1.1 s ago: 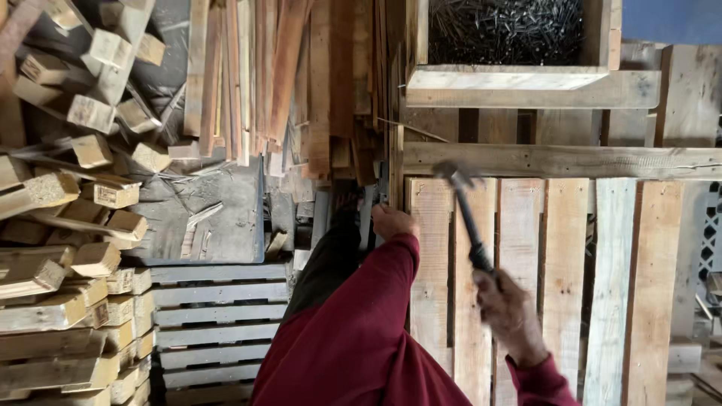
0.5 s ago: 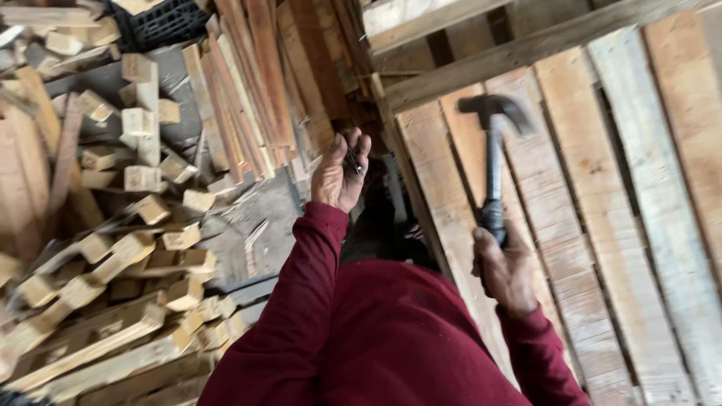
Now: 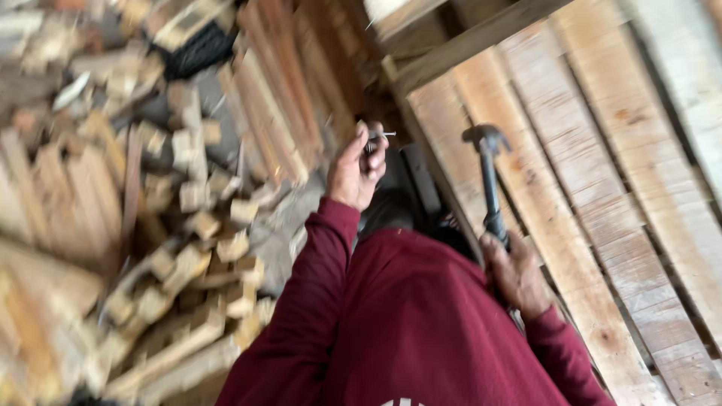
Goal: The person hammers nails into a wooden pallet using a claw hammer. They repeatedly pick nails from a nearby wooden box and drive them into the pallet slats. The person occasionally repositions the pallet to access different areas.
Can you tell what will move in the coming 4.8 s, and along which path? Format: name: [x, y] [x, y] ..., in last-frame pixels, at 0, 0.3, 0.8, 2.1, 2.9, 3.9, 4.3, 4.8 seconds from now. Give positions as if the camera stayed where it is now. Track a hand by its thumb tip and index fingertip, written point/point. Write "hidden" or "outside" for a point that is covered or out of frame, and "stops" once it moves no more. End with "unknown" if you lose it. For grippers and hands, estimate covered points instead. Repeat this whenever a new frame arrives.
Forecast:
claw hammer with black grip: [491, 197] [474, 204] [430, 204] [534, 239] [435, 155] [453, 148] [504, 233] [535, 304]
small bunch of nails: [373, 140] [419, 101] [425, 120] hidden hidden hidden hidden hidden
left hand: [357, 129]/[375, 130] [433, 103]/[435, 96] [439, 124]/[441, 119] [422, 69]/[421, 73] [421, 70]/[419, 77] [421, 64]/[416, 70] [419, 66]/[414, 73] [418, 71]/[414, 79]
right hand: [488, 239]/[490, 248] [466, 236]/[460, 248] [413, 234]/[407, 244] [520, 227]/[502, 228] [433, 213]/[422, 225] [463, 183]/[443, 193] [463, 200]/[447, 206] [477, 218]/[470, 218]

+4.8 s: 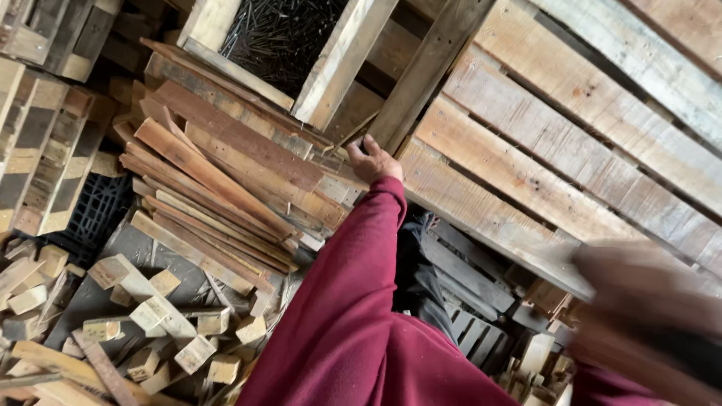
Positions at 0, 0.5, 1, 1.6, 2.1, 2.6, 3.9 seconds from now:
claw hammer with black grip: [690, 352] [594, 273] [447, 289] [656, 203] [687, 199] hidden hidden
small bunch of nails: hidden hidden hidden hidden hidden [318, 111] [221, 3]
left hand: [364, 128]/[362, 135] [361, 127]/[359, 133] [345, 144]/[342, 146] [335, 145]/[331, 148] [436, 164]/[442, 158] [289, 92]/[306, 90] outside
right hand: [540, 262]/[525, 258] [487, 259]/[478, 260] [426, 309]/[423, 318] [609, 249]/[622, 239] [543, 205]/[544, 196] [412, 104]/[406, 97] outside

